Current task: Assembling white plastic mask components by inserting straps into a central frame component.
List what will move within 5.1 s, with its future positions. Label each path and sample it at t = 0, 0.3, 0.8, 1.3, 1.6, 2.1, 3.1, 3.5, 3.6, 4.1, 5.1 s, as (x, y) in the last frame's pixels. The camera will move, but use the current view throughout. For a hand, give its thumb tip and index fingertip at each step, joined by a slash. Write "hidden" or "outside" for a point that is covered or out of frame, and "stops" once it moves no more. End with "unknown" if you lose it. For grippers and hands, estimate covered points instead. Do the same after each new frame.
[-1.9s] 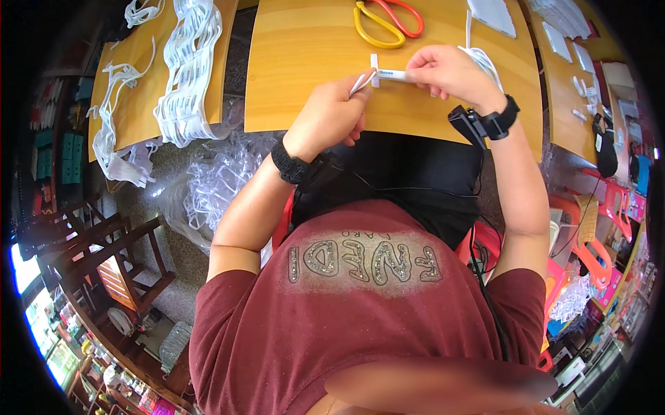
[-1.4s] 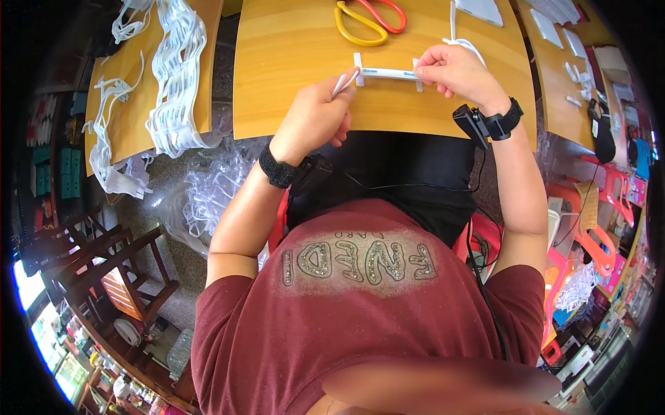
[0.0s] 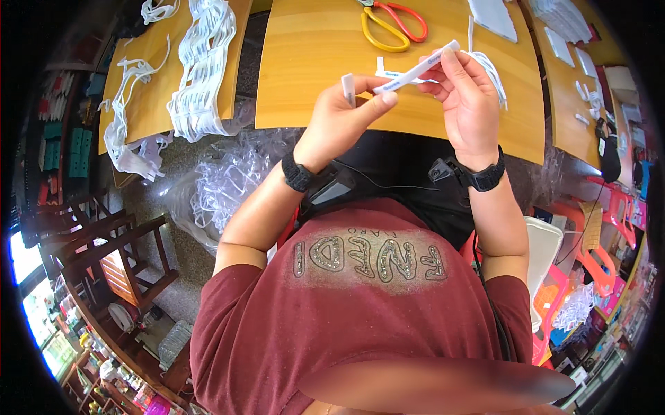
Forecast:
white printed strap: (418, 70) (427, 82) (403, 76) (396, 76) (395, 77) (392, 75) (410, 79) hidden hidden hidden hidden
white printed strap: (349, 89) (365, 90) (361, 86) (358, 84) (359, 82) (371, 68) (333, 58) (339, 87) (348, 87) (377, 77) hidden
left hand: (387, 92)/(393, 83) (397, 96)/(398, 95) (374, 92)/(376, 76) (374, 91)/(382, 87) (376, 91)/(381, 84) (385, 80)/(379, 71) (355, 71)/(350, 64) (344, 57)/(386, 69) (324, 39)/(396, 64) (359, 58)/(405, 71) (385, 94)/(381, 85)
right hand: (455, 57)/(440, 49) (450, 64)/(455, 38) (412, 75)/(413, 80) (402, 73)/(409, 85) (402, 73)/(409, 85) (404, 74)/(410, 85) (441, 76)/(440, 74) (411, 87)/(402, 78) (402, 83)/(398, 73) (389, 84)/(393, 80) (413, 91)/(416, 87)

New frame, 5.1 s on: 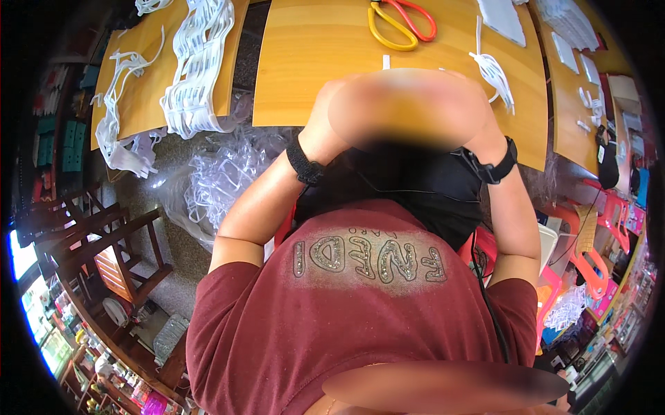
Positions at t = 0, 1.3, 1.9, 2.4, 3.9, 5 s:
white printed strap: hidden (397, 75) (420, 79) (422, 79) (437, 86) hidden
white printed strap: hidden hidden hidden hidden (475, 21) (443, 80)
bundle of white straps: (492, 75) (492, 75) (492, 75) (492, 75) (505, 83) (482, 66)
left hand: (388, 93)/(384, 84) (383, 78)/(385, 65) (386, 78)/(384, 68) (385, 77)/(382, 67) (464, 13)/(467, 39) (428, 63)/(437, 72)
right hand: (418, 92)/(421, 88) (406, 69)/(411, 75) (448, 80)/(448, 84) (449, 82)/(448, 85) (506, 93)/(515, 81) (459, 91)/(451, 84)

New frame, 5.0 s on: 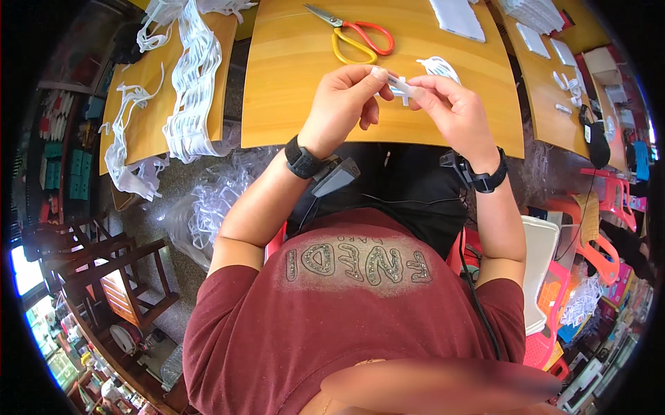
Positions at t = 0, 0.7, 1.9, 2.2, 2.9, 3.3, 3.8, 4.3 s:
white printed strap: (398, 84) (356, 83) (372, 83) (376, 84) (386, 90) stops
bundle of white straps: (441, 71) (441, 71) (441, 71) (441, 71) (447, 77) (457, 73) (501, 87) (456, 76)
left hand: (383, 72)/(395, 79) (343, 103)/(349, 95) (347, 108)/(360, 92) (346, 107)/(359, 92) (346, 104)/(353, 85) (446, 98)/(440, 110) (381, 114)/(375, 132) (404, 115)/(403, 126)
right hand: (417, 92)/(411, 88) (378, 86)/(383, 93) (405, 85)/(408, 90) (412, 89)/(414, 89) (449, 86)/(456, 74) (464, 90)/(457, 63) (502, 93)/(505, 76) (419, 108)/(403, 115)

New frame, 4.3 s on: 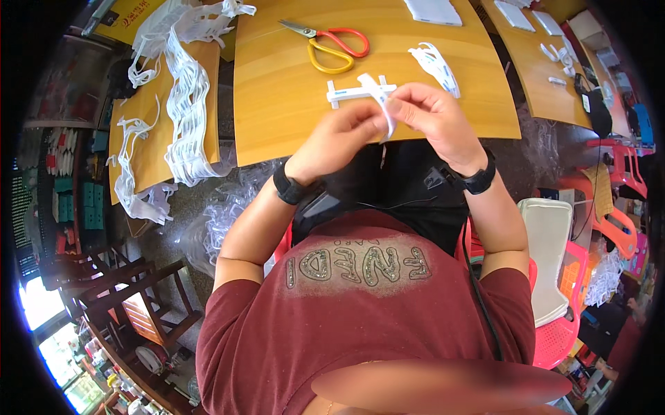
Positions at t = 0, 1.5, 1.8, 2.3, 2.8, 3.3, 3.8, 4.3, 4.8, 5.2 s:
white printed strap: (382, 102) (380, 98) (379, 108) (348, 121) (390, 125) (387, 111) (385, 109) (361, 107) (348, 92) (348, 93)
white printed strap: hidden hidden hidden hidden (347, 102) (335, 99) (360, 120) (335, 110) (327, 114) (328, 114)
left hand: (383, 113)/(387, 125) (369, 73)/(393, 80) (367, 73)/(391, 78) (308, 61)/(328, 66) (384, 105)/(385, 100) (362, 88)/(362, 89) (376, 120)/(379, 115) (347, 108)/(348, 109) (332, 109)/(340, 100) (333, 110)/(341, 100)
right hand: (394, 105)/(381, 114) (387, 123)/(403, 116) (385, 150)/(403, 141) (385, 166)/(401, 159) (391, 99)/(385, 69) (394, 95)/(378, 96) (402, 91)/(405, 71) (383, 110)/(386, 106) (365, 87)/(369, 92) (363, 89)/(370, 94)

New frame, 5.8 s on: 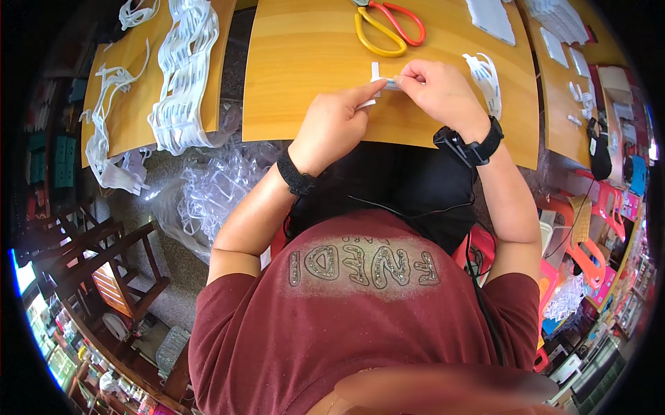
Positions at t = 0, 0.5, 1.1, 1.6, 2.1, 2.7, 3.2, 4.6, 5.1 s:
white printed strap: (394, 84) (412, 86) (409, 86) (404, 87) (397, 88) (397, 88) (397, 88) hidden hidden
white printed strap: (367, 104) (365, 105) (363, 104) (379, 119) (405, 111) (417, 101) (406, 113) (389, 81) (409, 83)
left hand: (367, 102)/(382, 79) (356, 108)/(378, 81) (356, 101)/(375, 79) (322, 50)/(409, 71) (387, 102)/(397, 88) (398, 116)/(403, 111) (389, 111)/(387, 104) (377, 86)/(377, 76) (373, 86)/(372, 79)
right hand: (402, 79)/(406, 82) (440, 88)/(440, 88) (434, 91)/(432, 84) (394, 110)/(396, 100) (414, 101)/(403, 97) (429, 98)/(425, 86) (413, 115)/(414, 109) (395, 76)/(401, 81) (437, 83)/(436, 83)

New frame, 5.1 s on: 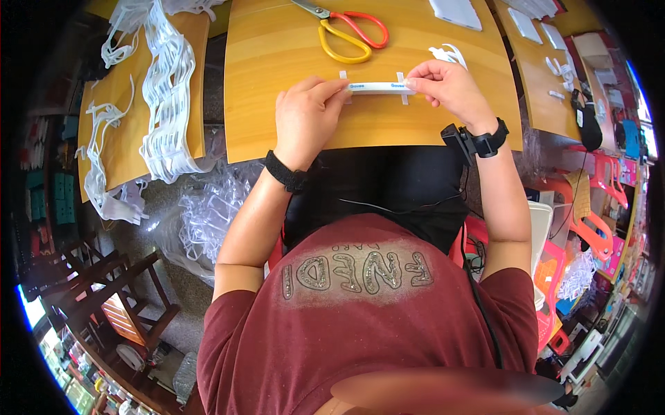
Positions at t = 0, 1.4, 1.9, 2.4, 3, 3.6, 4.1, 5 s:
white printed strap: (378, 86) (364, 88) (364, 88) (364, 88) (364, 88) (364, 88) hidden hidden
white printed strap: hidden (498, 98) (511, 116) (504, 122) (462, 119) (492, 122) (437, 133) (362, 84)
bundle of white straps: (450, 56) (481, 91) (456, 74) (464, 76) (473, 78) stops
left hand: (347, 94)/(345, 88) (474, 98)/(471, 98) (462, 63)/(454, 66) (520, 116)/(515, 107) (467, 72)/(480, 78) (476, 93)/(489, 95) (426, 121)/(423, 115) (340, 106)/(341, 90)
right hand: (410, 82)/(409, 81) (497, 102)/(487, 97) (526, 113)/(516, 108) (502, 131)/(496, 126) (495, 86)/(482, 93) (495, 131)/(490, 119) (446, 145)/(438, 143) (368, 80)/(372, 85)

